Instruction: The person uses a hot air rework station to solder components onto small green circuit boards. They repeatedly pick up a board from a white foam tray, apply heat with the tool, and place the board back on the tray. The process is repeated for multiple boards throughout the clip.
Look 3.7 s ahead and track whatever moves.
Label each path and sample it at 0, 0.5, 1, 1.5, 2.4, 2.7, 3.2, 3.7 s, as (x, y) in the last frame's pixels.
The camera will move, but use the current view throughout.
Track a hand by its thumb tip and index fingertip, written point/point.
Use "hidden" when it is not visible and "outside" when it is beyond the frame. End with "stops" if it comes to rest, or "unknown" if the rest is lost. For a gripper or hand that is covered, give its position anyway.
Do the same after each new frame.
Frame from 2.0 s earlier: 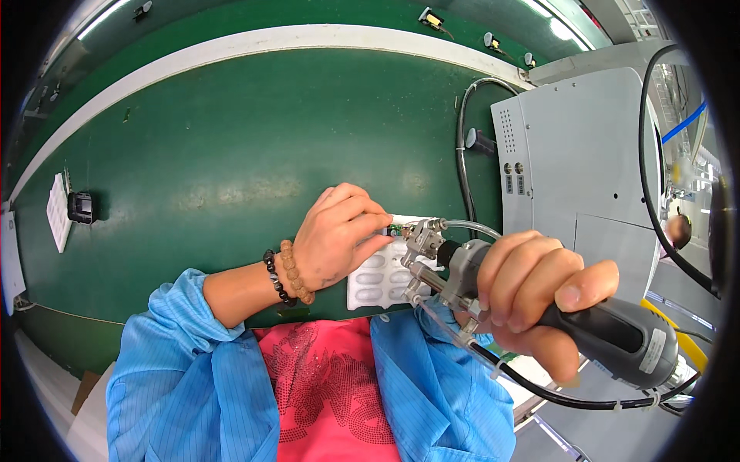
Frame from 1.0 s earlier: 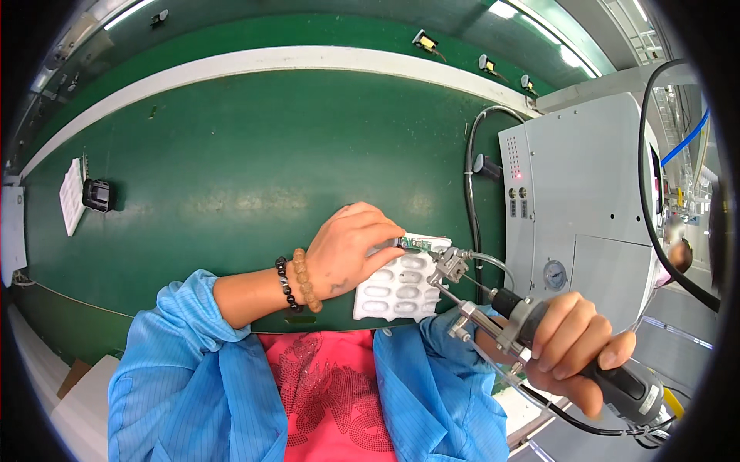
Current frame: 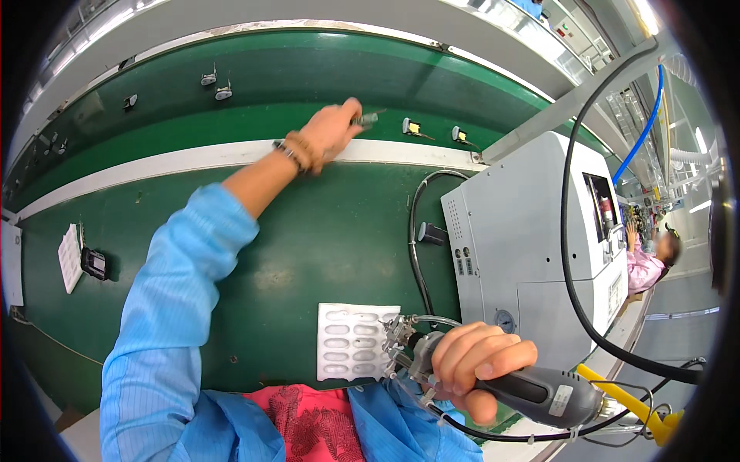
gray handheld power tool with hoses: (497, 372) (495, 387) (480, 379) (447, 364) (422, 361) (482, 390) (499, 397) (495, 383)
small green circuit board module: (365, 120) (361, 315) (362, 318) (355, 319) (351, 320) (353, 317) (277, 137) hidden
small green circuit board module: (412, 127) (412, 127) (412, 127) (412, 127) (412, 127) (412, 127) (412, 127) (351, 115)
left hand: (360, 131)/(358, 120) (347, 316)/(352, 302) (352, 327)/(356, 309) (353, 330)/(356, 310) (354, 329)/(358, 310) (352, 327)/(354, 309) (280, 156)/(276, 138) (343, 119)/(351, 107)
right hand: (479, 428)/(488, 373) (489, 439)/(504, 373) (481, 444)/(494, 375) (446, 433)/(459, 360) (412, 421)/(428, 349) (508, 459)/(521, 401) (494, 456)/(508, 400) (490, 445)/(502, 390)

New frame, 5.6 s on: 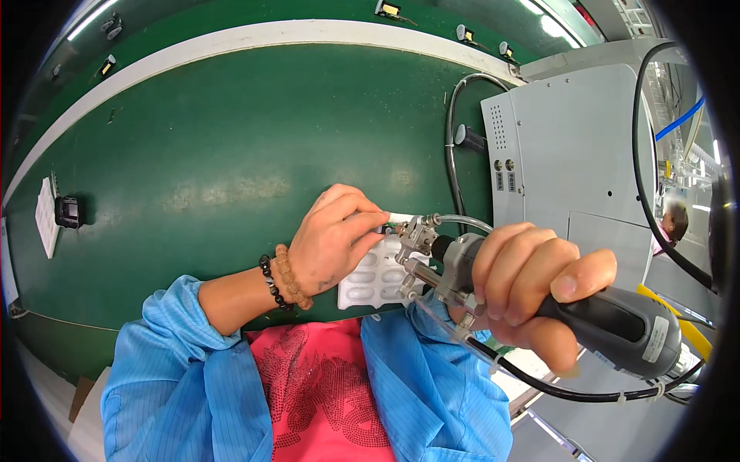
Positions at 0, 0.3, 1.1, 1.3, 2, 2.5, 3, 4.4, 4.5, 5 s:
gray handheld power tool with hoses: (549, 300) (545, 296) (584, 328) (586, 326) (588, 310) (589, 315) (584, 315) (579, 327) (575, 316) (547, 288)
small green circuit board module: (390, 229) (386, 227) (402, 222) (356, 89) outside outside outside hidden hidden hidden
small green circuit board module: (388, 9) (388, 9) (388, 9) (388, 9) outside (444, 229) (427, 239) (414, 238) (416, 232) (396, 222)
left hand: (374, 239)/(386, 218) (373, 238)/(385, 217) (377, 233)/(383, 210) (318, 124)/(313, 100) (346, 20)/(355, 5) (379, 229)/(399, 210) (382, 242)/(397, 223) (380, 242)/(392, 225) (380, 240)/(393, 221) (380, 241)/(393, 219)
right hand: (554, 389)/(567, 291) (550, 385)/(565, 283) (597, 408)/(614, 337) (584, 405)/(599, 333) (583, 384)/(591, 312) (590, 389)/(608, 312) (591, 386)/(609, 313) (593, 425)/(624, 339) (590, 419)/(617, 326) (563, 405)/(584, 293)

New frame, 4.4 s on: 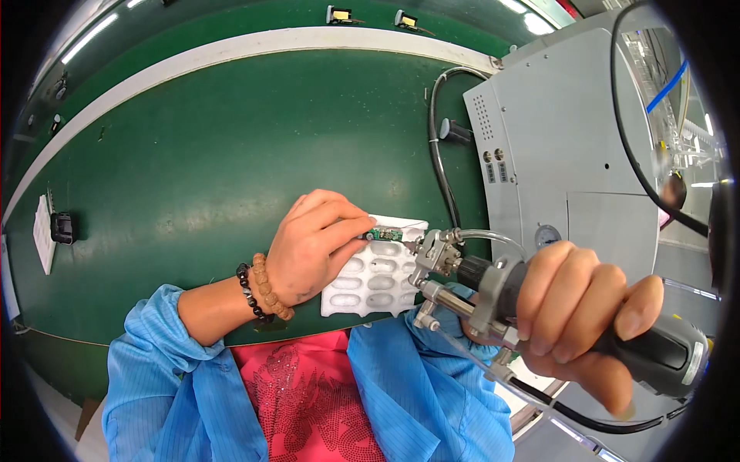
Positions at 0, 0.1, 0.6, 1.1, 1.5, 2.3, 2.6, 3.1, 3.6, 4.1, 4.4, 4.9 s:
gray handheld power tool with hoses: (578, 314) (572, 302) (534, 274) (533, 280) (517, 277) (582, 337) (580, 326) (582, 330) (571, 315) (541, 282) (533, 274) (569, 353)
small green circuit board module: (383, 234) (386, 231) (370, 226) (370, 226) (368, 227) outside (93, 38) stops
small green circuit board module: (339, 15) (339, 15) (339, 15) (339, 15) (339, 15) (339, 15) (270, 3) (378, 146) (383, 227) (373, 228) (369, 229) (378, 228)
left hand: (360, 245)/(369, 225) (360, 242)/(370, 221) (360, 243)/(370, 218) (360, 242)/(370, 219) (359, 242)/(369, 220) (223, 32)/(214, 15) (262, 25)/(269, 6) (337, 164)/(345, 138) (360, 239)/(369, 214) (362, 242)/(368, 218) (362, 242)/(369, 219) (363, 235)/(364, 213)
right hand: (604, 423)/(633, 323) (600, 418)/(623, 308) (565, 408)/(578, 274) (558, 406)/(574, 281) (529, 407)/(550, 281) (579, 415)/(604, 338) (575, 408)/(591, 328) (581, 417)/(605, 331) (575, 413)/(598, 313) (537, 397)/(560, 279) (527, 374)/(540, 259) (584, 435)/(610, 371)

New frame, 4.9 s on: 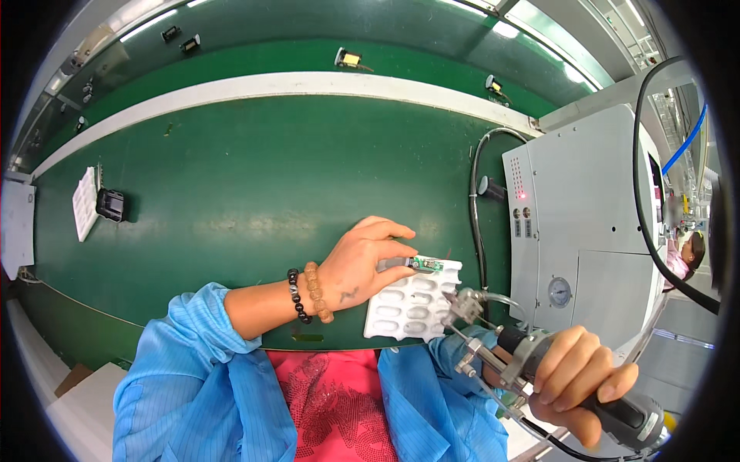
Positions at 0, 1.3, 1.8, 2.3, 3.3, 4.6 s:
gray handheld power tool with hoses: (569, 374) (580, 354) (567, 331) (547, 298) (585, 352) (586, 337)
small green circuit board module: (423, 264) (214, 29) stops
small green circuit board module: (348, 59) (450, 253) (436, 268) (424, 260) (424, 169) outside
small green circuit board module: (494, 84) (494, 84) (494, 84) (494, 84) (494, 84) (445, 163)
left hand: (405, 271)/(409, 252) (404, 255)/(417, 238) (405, 276)/(416, 258) (406, 276)/(416, 256) (387, 188)/(389, 165) (402, 176)/(406, 155)
right hand: (580, 447)/(604, 390) (577, 429)/(596, 357) (572, 401)/(587, 324) (561, 371)/(567, 286) (580, 422)/(600, 356) (577, 403)/(593, 336)

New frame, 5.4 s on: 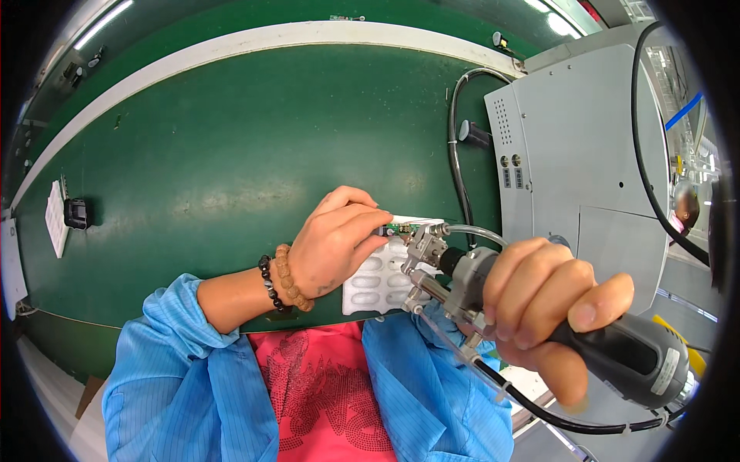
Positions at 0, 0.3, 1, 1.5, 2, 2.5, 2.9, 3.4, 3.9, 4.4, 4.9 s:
gray handheld power tool with hoses: (555, 316) (550, 306) (554, 321) (578, 366) (580, 354) (572, 359) (577, 360) (577, 361) (572, 360) (565, 380) (555, 372)
white foam tray: (386, 268) (386, 268) (386, 268) (386, 268) (386, 268) (386, 268) (387, 267) (336, 105) (355, 156) (355, 219) (355, 219)
small green circuit board module: (394, 229) (392, 229) (390, 233) (394, 226) (394, 226) (394, 226) (403, 230) outside outside stops
thin bare circuit board with wires: (347, 18) (347, 18) (347, 18) (297, 71) (270, 106) (254, 130) (249, 149) (249, 149) (249, 149) (252, 145) (309, 203)
left hand: (382, 243)/(390, 219) (381, 245)/(387, 220) (383, 248)/(388, 223) (311, 35)/(308, 17) (305, 16)/(301, 15) (272, 103)/(267, 103) (391, 238)/(389, 206) (312, 8)/(298, 6) (354, 222)/(370, 180) (255, 152)/(254, 138) (304, 211)/(311, 211)
right hand: (554, 429)/(585, 321) (552, 427)/(582, 305) (544, 429)/(594, 331) (575, 444)/(608, 374) (574, 435)/(604, 362) (563, 438)/(598, 365) (564, 443)/(599, 371) (560, 444)/(595, 372) (557, 442)/(590, 370) (547, 453)/(584, 382) (461, 404)/(526, 301)

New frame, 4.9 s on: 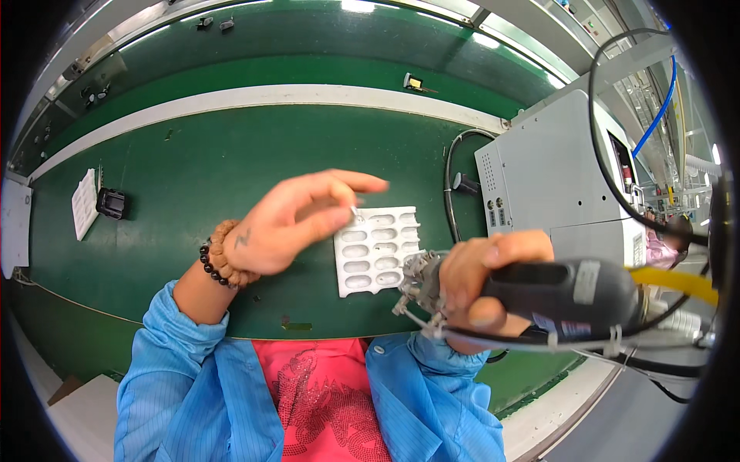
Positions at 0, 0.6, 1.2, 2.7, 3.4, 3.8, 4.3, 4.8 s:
gray handheld power tool with hoses: (526, 291) (495, 242) (486, 239) (553, 245) (537, 197) (508, 175) (513, 182) (491, 235)
thin bare circuit board with wires: (351, 213) (389, 338) (382, 333) (459, 382) (483, 380) (439, 379) hidden hidden
left hand: (347, 218)/(351, 220) (375, 343)/(380, 334) (364, 329)/(372, 317) (511, 273)/(524, 216) (509, 254)/(524, 203) (497, 239)/(512, 189) (500, 247)/(513, 196) (464, 277)/(477, 234)
right hand: (465, 322)/(495, 250) (381, 326)/(414, 306) (378, 327)/(401, 319) (468, 380)/(468, 369) (485, 382)/(483, 378) (439, 379)/(435, 380) (643, 352)/(641, 343) (445, 323)/(513, 274)

